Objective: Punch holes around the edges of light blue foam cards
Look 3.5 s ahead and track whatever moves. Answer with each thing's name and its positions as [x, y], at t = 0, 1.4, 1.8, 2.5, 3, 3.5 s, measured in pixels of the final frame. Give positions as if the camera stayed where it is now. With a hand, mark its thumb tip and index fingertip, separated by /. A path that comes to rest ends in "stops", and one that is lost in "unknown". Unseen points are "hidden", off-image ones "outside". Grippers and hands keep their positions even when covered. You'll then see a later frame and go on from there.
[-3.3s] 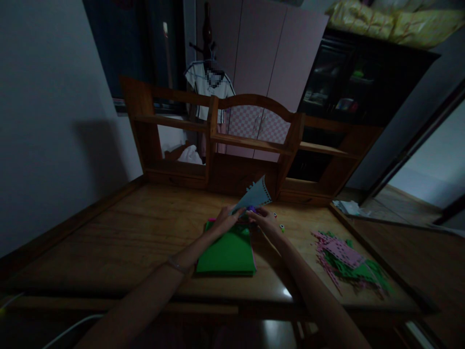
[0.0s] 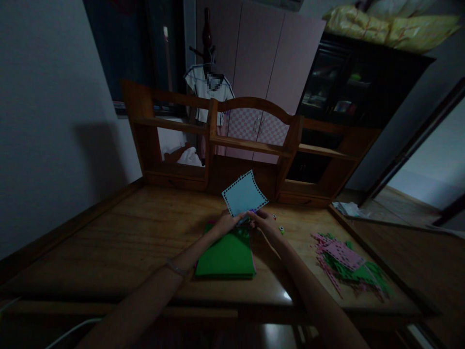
light blue foam card with punched edges: [245, 196] [246, 198] [236, 193] [233, 193] stops
right hand: [251, 214]/[249, 216] [254, 213]/[252, 215] [251, 214]/[248, 215] [272, 203]/[272, 201] [266, 204]/[266, 203] [258, 207]/[257, 203]

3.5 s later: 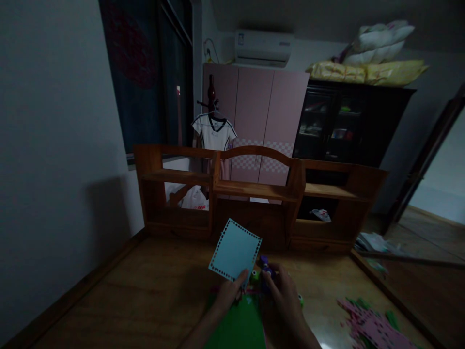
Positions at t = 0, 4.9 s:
light blue foam card with punched edges: [235, 252] [226, 247]
purple craft hole punch: [267, 277] [264, 289]
right hand: [269, 274]/[266, 266] [323, 271]/[317, 262]

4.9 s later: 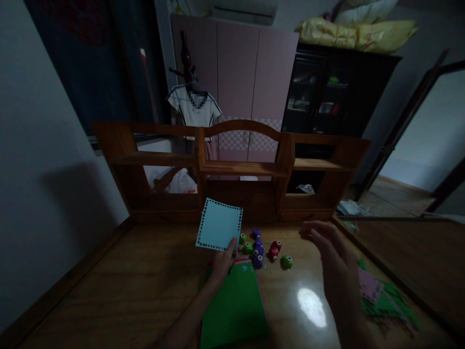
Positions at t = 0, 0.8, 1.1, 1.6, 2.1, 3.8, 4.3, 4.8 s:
light blue foam card with punched edges: [219, 226] [217, 228] [216, 228] [215, 232] [213, 235] [217, 227] stops
right hand: [315, 236]/[308, 229] [253, 254]/[250, 238] [253, 255]/[249, 239] [253, 255]/[249, 240] [253, 253]/[249, 239] [279, 230]/[277, 230] [288, 228]/[286, 230] [293, 232]/[291, 231]

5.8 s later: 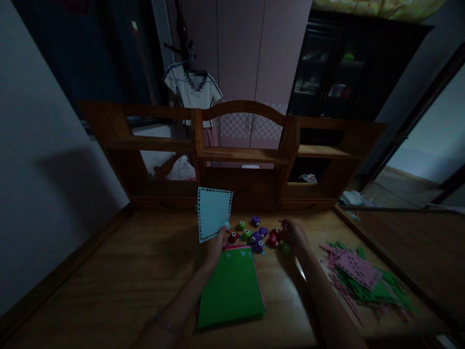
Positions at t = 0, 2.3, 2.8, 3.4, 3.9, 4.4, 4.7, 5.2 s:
light blue foam card with punched edges: [214, 212] [225, 212] [222, 212] [218, 217] [218, 224] [233, 224] [242, 224] [244, 218]
purple craft hole punch: [258, 244] [260, 231] [261, 228] [257, 230] [259, 229] [256, 232] [256, 231] [249, 243]
left hand: [226, 226]/[223, 242] [231, 227]/[231, 243] [232, 226]/[230, 243] [237, 228]/[241, 231] [236, 229]/[239, 228] unknown

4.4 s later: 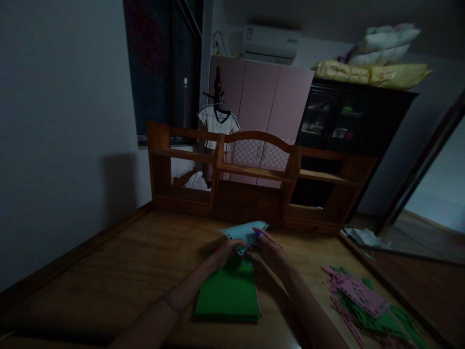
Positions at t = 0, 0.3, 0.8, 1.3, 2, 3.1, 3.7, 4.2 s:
light blue foam card with punched edges: [238, 226] [247, 227] [249, 221] [264, 217] [270, 222] [263, 220] stops
purple craft hole punch: [259, 236] [259, 236] [251, 246] [255, 244] stops
right hand: [263, 236]/[255, 229] [263, 234]/[256, 228] [255, 238]/[250, 233] [269, 234]/[286, 221] [272, 230]/[272, 228] [266, 233]/[265, 233] [264, 234]/[263, 235] [264, 235]/[262, 236]

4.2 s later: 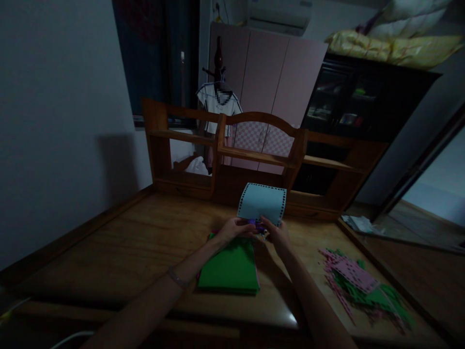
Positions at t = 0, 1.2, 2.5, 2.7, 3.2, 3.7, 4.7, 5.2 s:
light blue foam card with punched edges: [262, 203] [254, 211] [255, 204] [254, 206] [252, 215] [249, 216] [262, 209] [260, 209]
left hand: [253, 226]/[255, 224] [251, 220]/[251, 229] [245, 215]/[247, 218] [245, 215]/[247, 220] [244, 216]/[246, 220] [243, 217]/[244, 221] [245, 214]/[245, 221] [244, 213]/[244, 220]

